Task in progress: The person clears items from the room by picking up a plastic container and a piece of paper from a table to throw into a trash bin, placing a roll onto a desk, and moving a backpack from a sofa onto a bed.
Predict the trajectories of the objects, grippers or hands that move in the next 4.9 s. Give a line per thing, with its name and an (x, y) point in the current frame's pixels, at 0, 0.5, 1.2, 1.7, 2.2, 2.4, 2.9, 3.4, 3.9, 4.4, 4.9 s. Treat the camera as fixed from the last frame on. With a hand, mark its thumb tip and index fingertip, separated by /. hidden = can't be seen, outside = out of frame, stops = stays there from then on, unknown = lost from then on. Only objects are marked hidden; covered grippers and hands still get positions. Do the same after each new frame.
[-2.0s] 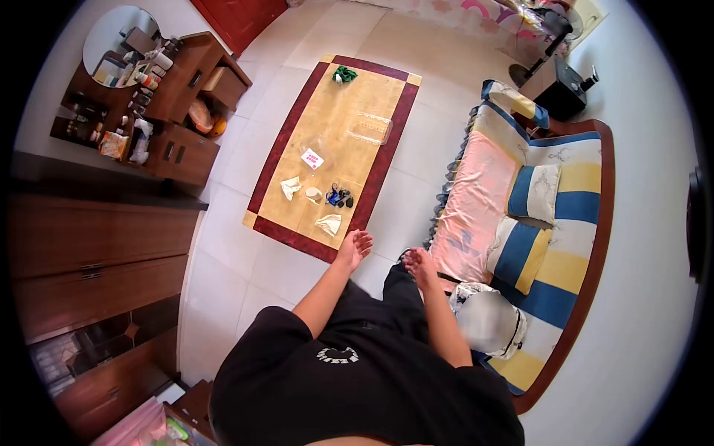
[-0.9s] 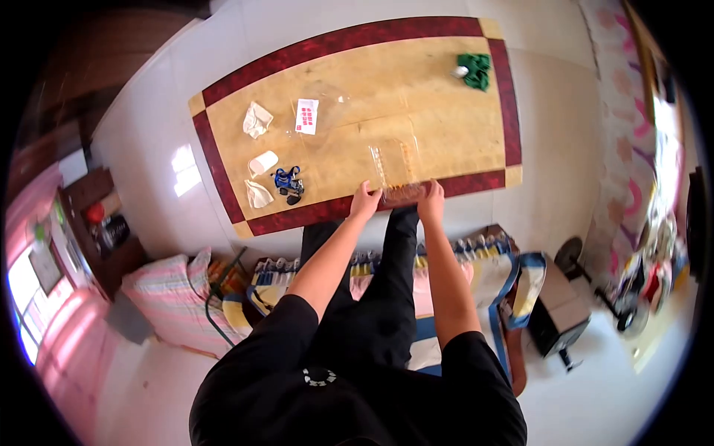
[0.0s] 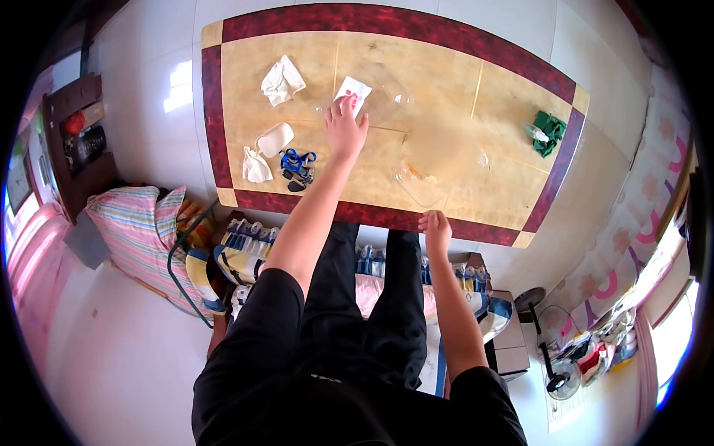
clear plastic container tray: (441, 176) (446, 161) (446, 161) (446, 161) (446, 161) (446, 161) (446, 161) (452, 191) (457, 182) stops
clear plastic container lid: (371, 96) (376, 109) (364, 112) (382, 117) (360, 123) (359, 123) (434, 162) (458, 186) (462, 179) stops
white packet with red print: (353, 96) (351, 115) (412, 104) (439, 76) stops
left hand: (365, 116)/(353, 98) (349, 132)/(338, 111) (400, 119)/(389, 88) (374, 116)/(365, 93) (330, 122)/(328, 122) (332, 125)/(333, 124) (431, 192)/(433, 184) (440, 185)/(439, 179) (449, 169)/(445, 164) (449, 171)/(451, 163) (452, 169)/(452, 165)
right hand: (433, 212)/(425, 216) (365, 159)/(367, 156) (412, 105)/(413, 100) (404, 121)/(405, 119) (378, 127)/(388, 126) (379, 128)/(381, 128) (462, 175)/(450, 165) (481, 199)/(474, 197) (489, 190)/(485, 197) (488, 192)/(489, 191) (488, 196)/(492, 192)

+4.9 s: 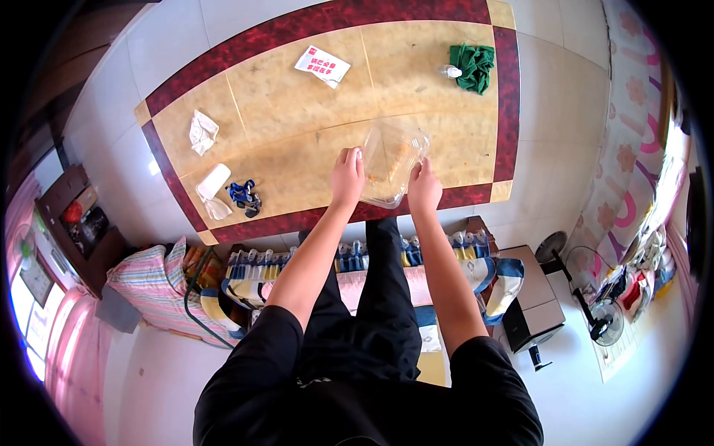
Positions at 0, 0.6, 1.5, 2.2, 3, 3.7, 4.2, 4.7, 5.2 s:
clear plastic container tray: (392, 164) (383, 161) (380, 159) (383, 160) (380, 161) (339, 176) (346, 194) (348, 215) (432, 317)
clear plastic container lid: (394, 161) (395, 203) (381, 158) (384, 153) (381, 155) (335, 174) (340, 193) (346, 218) (439, 383)
left hand: (360, 155)/(361, 150) (347, 179)/(352, 169) (355, 152)/(343, 146) (374, 106)/(366, 115) (345, 174)/(344, 182) (286, 158)/(294, 169) (294, 180)/(299, 185) (321, 228)/(315, 234) (374, 409)/(379, 381)
right hand: (419, 166)/(425, 161) (432, 188)/(423, 181) (405, 164)/(415, 168) (430, 125)/(417, 133) (409, 178)/(391, 191) (371, 148)/(378, 150) (387, 164)/(383, 173) (374, 214)/(384, 221) (471, 386)/(480, 361)

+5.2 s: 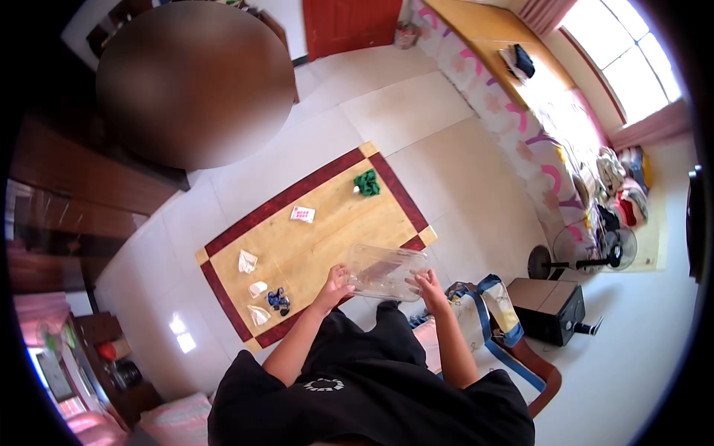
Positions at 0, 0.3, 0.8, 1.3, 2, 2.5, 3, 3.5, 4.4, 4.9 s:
clear plastic container tray: (385, 273) (428, 273) (482, 248) (534, 189) (514, 104) (499, 57) (474, 24) outside outside outside
clear plastic container lid: (385, 271) (429, 271) (482, 246) (535, 187) (513, 103) (498, 56) (473, 24) outside outside outside
red wooden door: (351, 25) (351, 25) (351, 25) (351, 25) (351, 25) (351, 25) (351, 25) (351, 25) outside outside
left hand: (353, 285)/(347, 267) (407, 277)/(396, 260) (460, 245)/(451, 238) (524, 176)/(514, 171) (508, 104)/(498, 104) (490, 47)/(481, 49) (467, 18)/(459, 21) outside outside outside
right hand: (418, 277)/(417, 269) (448, 287)/(446, 276) (500, 258)/(494, 252) (547, 200)/(541, 199) (525, 104)/(518, 105) (510, 62)/(505, 63) (485, 27)/(480, 29) outside outside outside

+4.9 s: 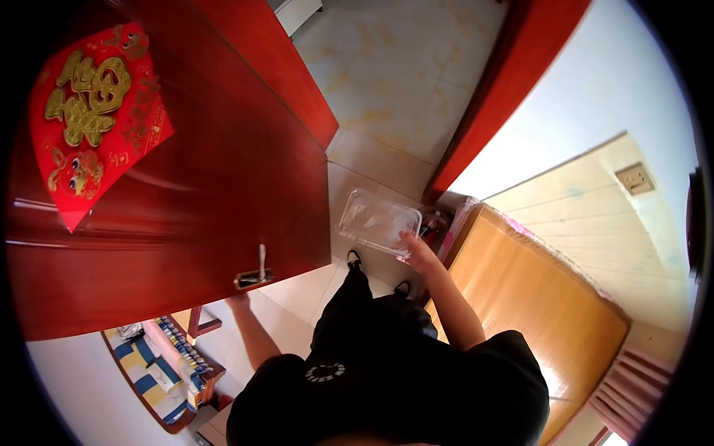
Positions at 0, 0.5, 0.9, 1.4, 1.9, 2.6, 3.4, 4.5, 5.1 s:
clear plastic container tray: (379, 223) (345, 190) (363, 160) (405, 145) (409, 168) (426, 202) (434, 196) hidden hidden
clear plastic container lid: (379, 221) (345, 188) (363, 159) (407, 144) (410, 169) (427, 202) (435, 197) hidden hidden
red wooden door: (184, 190) (145, 166) stops
left hand: (223, 282)/(225, 271) (214, 286)/(217, 285) (328, 146)/(342, 154) (400, 119)/(404, 123) (416, 148)/(415, 150) (429, 184)/(425, 183) (432, 186)/(430, 185) (439, 213)/(445, 208) (439, 212)/(444, 207)
right hand: (404, 234)/(400, 234) (364, 200)/(366, 201) (384, 164)/(387, 163) (423, 164)/(420, 164) (403, 191)/(404, 194) (435, 226)/(429, 224) (430, 222)/(426, 223) (431, 207)/(432, 215) (438, 207)/(440, 216)

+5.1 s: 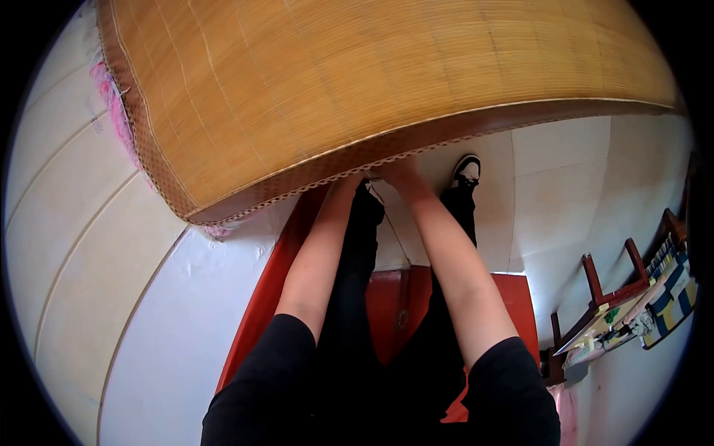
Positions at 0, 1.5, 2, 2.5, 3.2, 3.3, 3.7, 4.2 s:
plastic bottle with dark green label: hidden (375, 161) (357, 158) hidden hidden hidden hidden hidden
left hand: (369, 145)/(351, 136) (344, 140)/(323, 132) (352, 175)/(340, 164) (482, 416)/(492, 397) outside/(600, 441) (615, 438)/(613, 432) unknown
right hand: (364, 162)/(372, 136) (395, 175)/(394, 166) (414, 230)/(415, 223) (493, 422)/(483, 415) (597, 434)/(596, 437) (605, 429)/(605, 431) (617, 406)/(621, 404) (612, 398)/(614, 398)

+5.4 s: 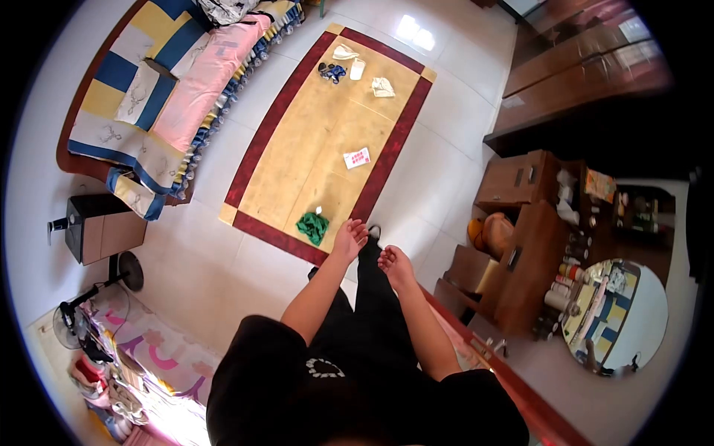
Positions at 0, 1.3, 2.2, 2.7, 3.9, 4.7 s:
crumpled cream paper napkin: (383, 87) (378, 120) (418, 151) (471, 113) (428, 56) (494, 164)
left hand: (350, 221)/(358, 222) (356, 165)/(362, 165) (406, 152)/(409, 148) (466, 104)/(473, 102) (429, 50)/(424, 51) (513, 170)/(505, 168)
right hand: (393, 248)/(389, 250) (381, 119)/(380, 114) (442, 134)/(434, 137) (482, 97)/(476, 95) (426, 36)/(422, 40) (504, 159)/(499, 163)

